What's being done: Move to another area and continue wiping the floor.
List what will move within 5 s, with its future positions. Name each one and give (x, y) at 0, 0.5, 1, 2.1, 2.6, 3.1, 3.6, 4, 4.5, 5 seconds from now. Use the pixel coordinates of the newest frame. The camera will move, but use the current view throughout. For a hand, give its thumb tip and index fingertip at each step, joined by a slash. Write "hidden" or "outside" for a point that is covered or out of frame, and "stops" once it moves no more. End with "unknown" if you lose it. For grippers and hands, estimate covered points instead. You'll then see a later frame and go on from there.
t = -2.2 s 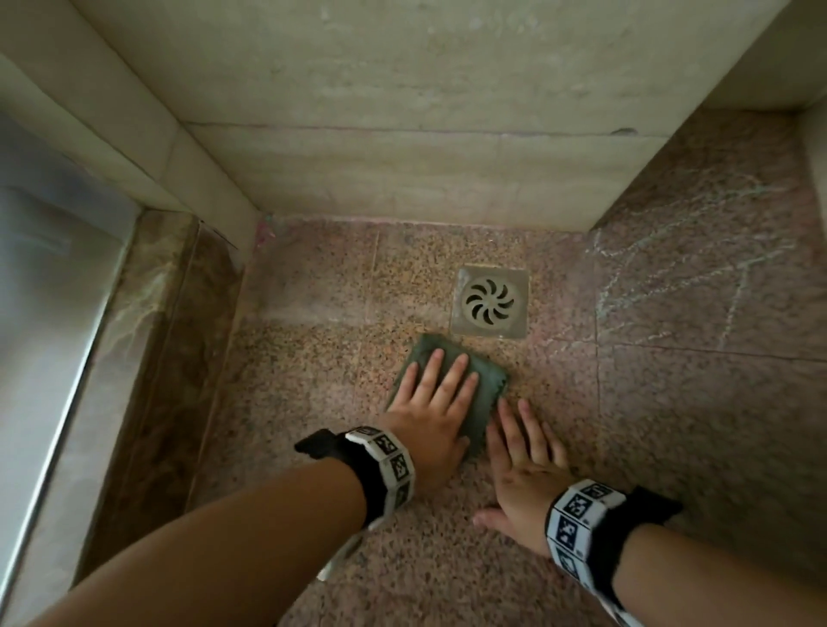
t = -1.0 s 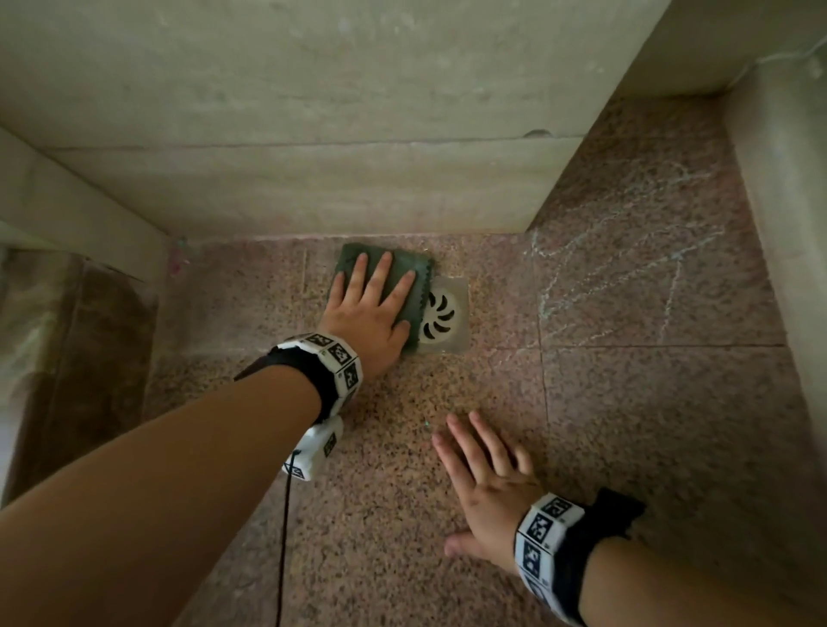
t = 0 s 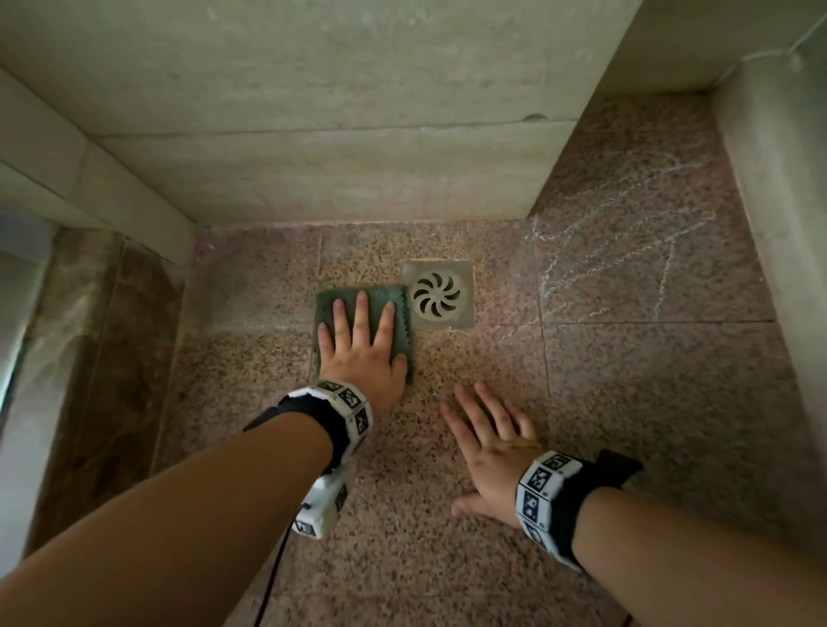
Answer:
green cleaning cloth: (363, 334) (496, 396) (530, 390) (549, 343) (553, 336) (645, 348) (652, 353) (643, 347) (702, 236) (564, 288)
left hand: (406, 352)/(388, 301) (541, 422)/(530, 368) (442, 435)/(417, 347) (467, 374)/(436, 276) (495, 397)/(482, 303) (557, 400)/(522, 300) (532, 343)/(539, 265) (525, 321)/(514, 228) (531, 327)/(509, 240) (530, 337)/(510, 242)
right hand: (446, 506)/(450, 397) (533, 437)/(530, 363) (497, 401)/(501, 348) (525, 354)/(547, 306) (517, 351)/(549, 298) (606, 359)/(632, 309) (593, 354)/(654, 319) (587, 333)/(651, 316) (648, 230)/(712, 208) (519, 305)/(548, 260)

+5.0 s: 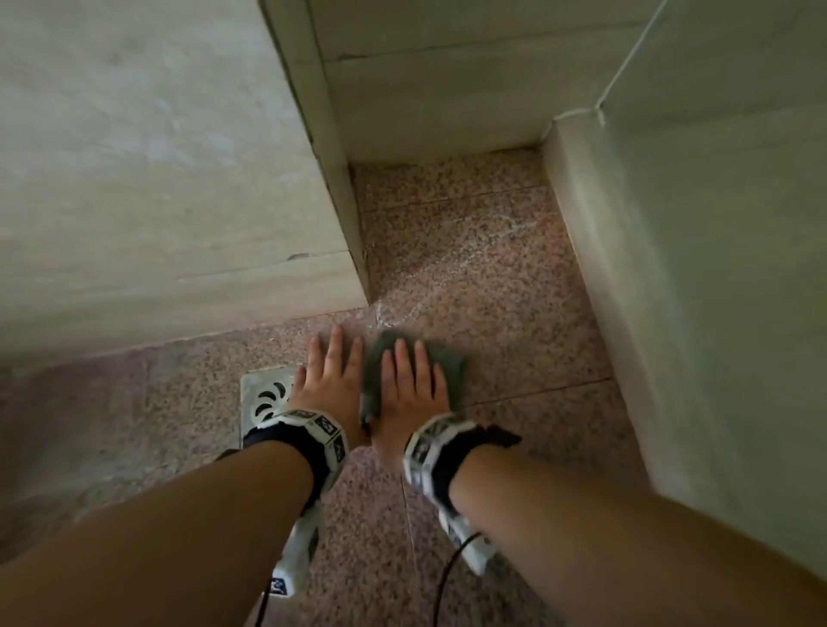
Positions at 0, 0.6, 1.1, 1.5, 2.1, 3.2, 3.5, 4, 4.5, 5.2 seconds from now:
green cleaning cloth: (413, 376) (454, 353) (445, 378) (522, 323) (493, 319) (526, 264) (491, 219) (410, 355) (437, 246) (391, 213)
left hand: (385, 434)/(355, 334) (377, 439)/(354, 335) (365, 435)/(355, 337) (363, 431)/(354, 338) (383, 440)/(353, 335) stops
right hand: (367, 405)/(397, 347) (401, 376)/(443, 315) (411, 388)/(434, 334) (489, 327)/(531, 292) (461, 329)/(493, 285) (491, 272)/(530, 236) (456, 231)/(492, 191) (380, 384)/(389, 332) (404, 257)/(433, 212) (367, 237)/(361, 191)

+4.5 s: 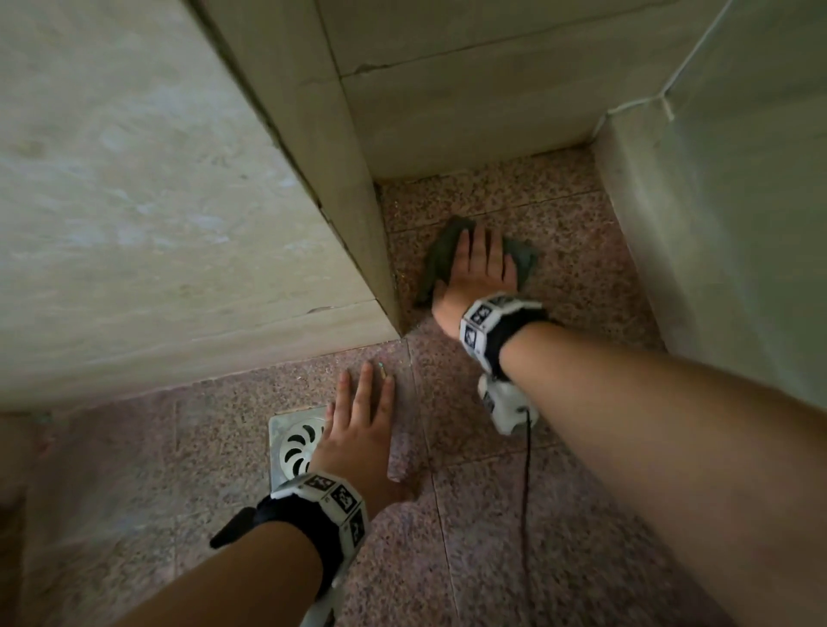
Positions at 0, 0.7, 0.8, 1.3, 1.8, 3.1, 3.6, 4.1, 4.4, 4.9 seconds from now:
green cleaning cloth: (474, 266) (422, 231) (423, 241) (459, 392) (445, 362) (432, 399) (431, 422) (412, 440) (415, 424) (381, 391)
left hand: (424, 486)/(382, 369) (424, 486)/(382, 371) (423, 486)/(380, 369) (421, 481)/(384, 369) (411, 474)/(353, 388) (387, 382)/(385, 388) (370, 379)/(391, 370) (324, 405)/(319, 380) (294, 445)/(246, 392) (272, 520)/(224, 420)
right hand: (438, 280)/(468, 228) (397, 258)/(389, 208) (401, 271)/(390, 219) (432, 467)/(424, 395) (407, 432)/(414, 360) (435, 385)/(447, 366) (451, 400)/(441, 366) (443, 386)/(457, 347) (392, 444)/(430, 388) (358, 405)/(370, 353)

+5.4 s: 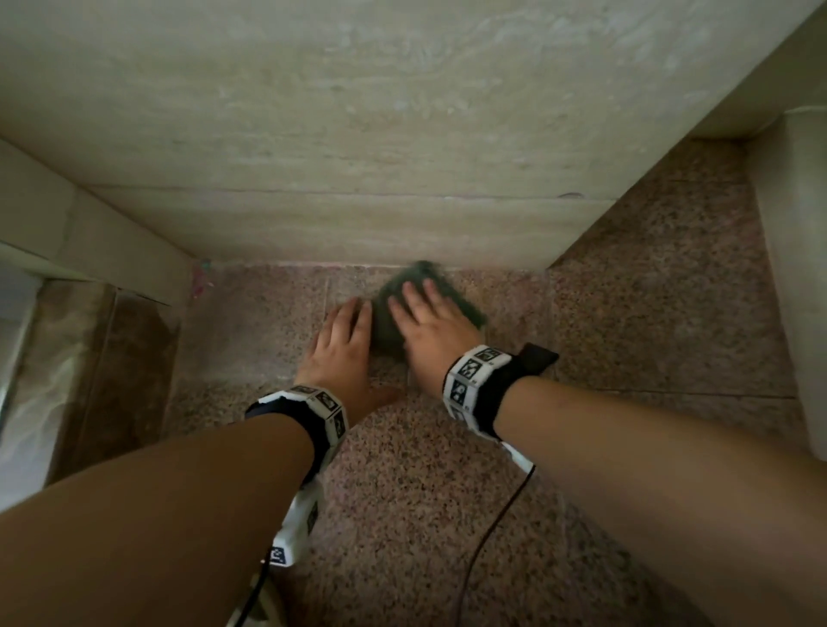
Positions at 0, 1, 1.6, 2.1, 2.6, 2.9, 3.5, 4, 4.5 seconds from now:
green cleaning cloth: (424, 313) (462, 301) (266, 298) (239, 291) (269, 401) (382, 352) (230, 373) (233, 305) (324, 331)
left hand: (405, 384)/(364, 297) (470, 319)/(486, 277) (271, 310)/(262, 267) (250, 299)/(220, 266) (273, 433)/(268, 382) (390, 390)/(391, 336) (249, 389)/(215, 350) (249, 328)/(216, 293) (347, 373)/(327, 320)
right hand: (407, 339)/(397, 285) (477, 355)/(484, 300) (393, 348)/(406, 295) (402, 354)/(413, 302) (404, 360)/(413, 305) (433, 366)/(456, 311) (439, 363)/(461, 309) (437, 361)/(459, 307) (469, 354)/(498, 304)

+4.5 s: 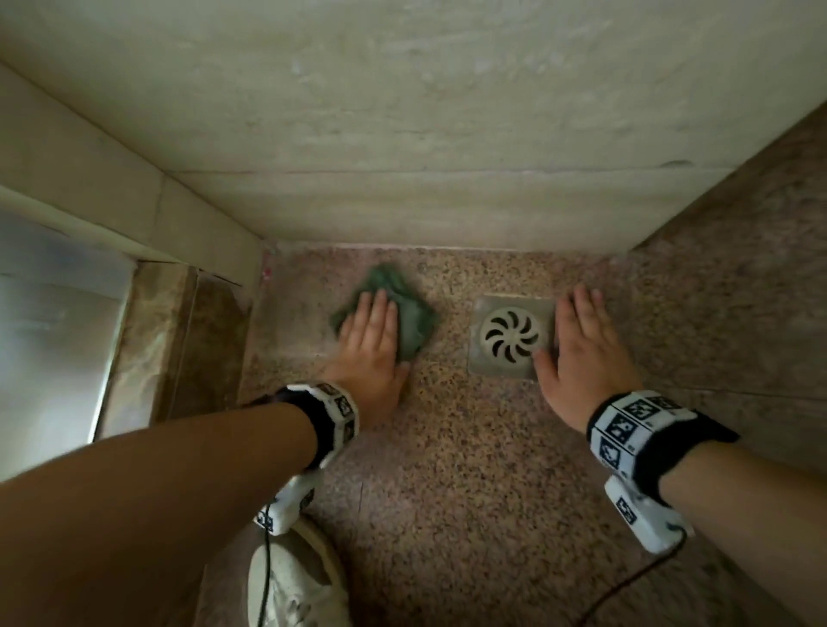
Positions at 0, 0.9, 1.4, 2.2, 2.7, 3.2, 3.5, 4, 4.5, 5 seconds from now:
green cleaning cloth: (385, 314) (504, 374) (566, 389) (530, 341) (667, 376) (563, 361) (619, 403) (594, 376) (558, 334) (568, 345)
left hand: (407, 357)/(388, 303) (504, 420)/(522, 361) (575, 441)/(593, 377) (552, 388)/(543, 328) (695, 418)/(704, 362) (584, 408)/(582, 343) (627, 455)/(638, 389) (621, 436)/(625, 369) (588, 379)/(577, 317) (587, 389)/(596, 331)
right hand: (536, 343)/(570, 290) (634, 396)/(674, 329) (677, 395)/(699, 334) (712, 396)/(743, 338) (714, 382)/(738, 336) (701, 387)/(736, 336) (679, 394)/(735, 336) (660, 399)/(731, 333) stops

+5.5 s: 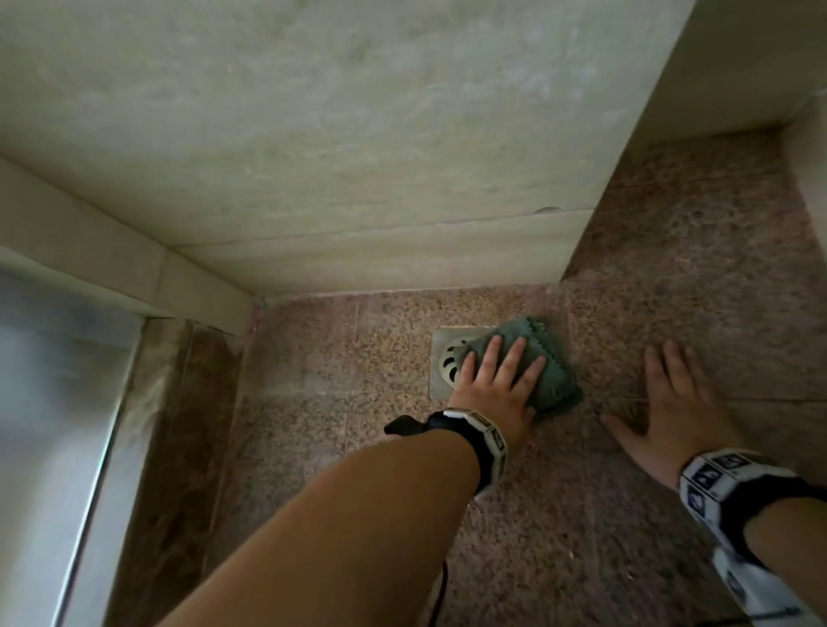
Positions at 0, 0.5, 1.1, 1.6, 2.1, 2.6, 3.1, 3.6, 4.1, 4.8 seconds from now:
green cleaning cloth: (519, 367) (517, 365) (519, 367) (463, 338) (463, 390) (534, 356) (427, 322) (345, 325) (566, 426) (422, 445)
left hand: (535, 406)/(538, 355) (533, 404)/(537, 354) (533, 404)/(537, 354) (486, 364)/(470, 317) (484, 442)/(488, 383) (545, 398)/(563, 351) (443, 348)/(442, 302) (378, 347)/(362, 305) (579, 480)/(600, 440) (389, 478)/(447, 465)
right hand: (597, 405)/(656, 344) (597, 404)/(656, 343) (597, 403)/(657, 342) (598, 405)/(655, 344) (600, 407)/(656, 345) (599, 406)/(655, 345) (600, 410)/(657, 348) (599, 408)/(656, 346) (611, 417)/(655, 347) (613, 405)/(653, 345)

